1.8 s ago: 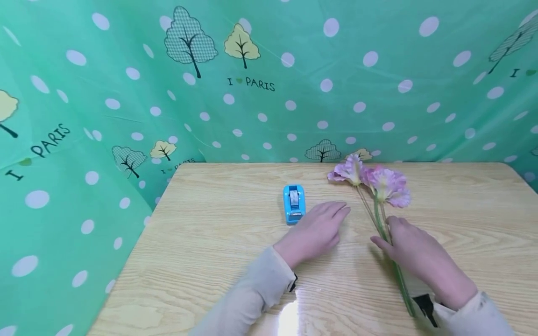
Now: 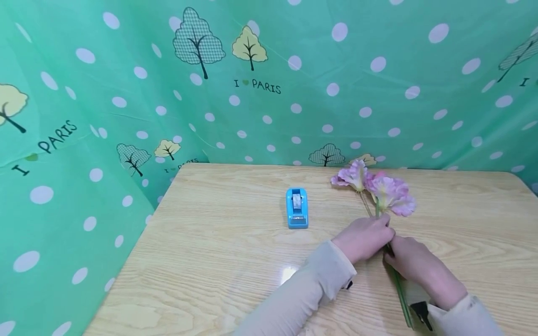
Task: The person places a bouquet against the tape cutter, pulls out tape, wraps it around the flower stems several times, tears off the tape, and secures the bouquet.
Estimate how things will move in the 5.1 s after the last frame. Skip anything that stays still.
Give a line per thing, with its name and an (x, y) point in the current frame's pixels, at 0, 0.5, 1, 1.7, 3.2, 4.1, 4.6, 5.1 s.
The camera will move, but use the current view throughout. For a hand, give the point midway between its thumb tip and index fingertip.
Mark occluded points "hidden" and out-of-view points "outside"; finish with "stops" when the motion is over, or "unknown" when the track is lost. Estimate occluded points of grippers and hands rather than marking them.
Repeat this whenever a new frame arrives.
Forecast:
bouquet of pink-purple flowers: (380, 220) (381, 220) (384, 219) (372, 213) (317, 187) (267, 210) (269, 225) (271, 228)
left hand: (385, 242) (386, 236) (385, 229) (372, 213) (325, 190) (283, 215) (284, 227) (285, 231)
right hand: (387, 252) (386, 253) (388, 257) (382, 256) (347, 230) (320, 225) (318, 231) (320, 233)

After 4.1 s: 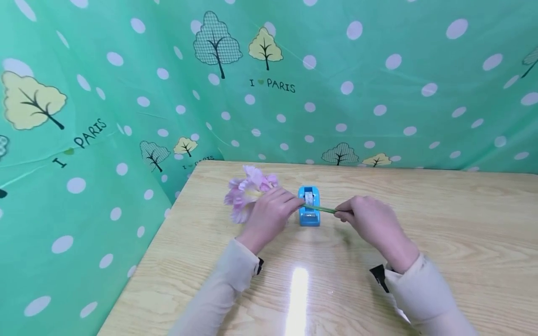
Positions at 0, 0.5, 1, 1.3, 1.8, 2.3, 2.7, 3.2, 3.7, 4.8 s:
bouquet of pink-purple flowers: (284, 202) (285, 216) (287, 220) stops
left hand: (298, 207) (299, 219) (300, 223) stops
right hand: (334, 217) (332, 223) (333, 225) (332, 224) (332, 223) (323, 216) (313, 214) (309, 216) stops

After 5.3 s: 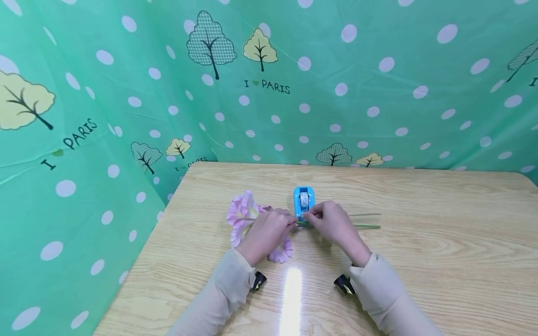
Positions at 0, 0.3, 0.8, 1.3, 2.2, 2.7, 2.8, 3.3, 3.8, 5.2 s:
right hand: (303, 219) (306, 223) (304, 226) (309, 230) (310, 232) (308, 231) (308, 232) (307, 229) (305, 225) (306, 224)

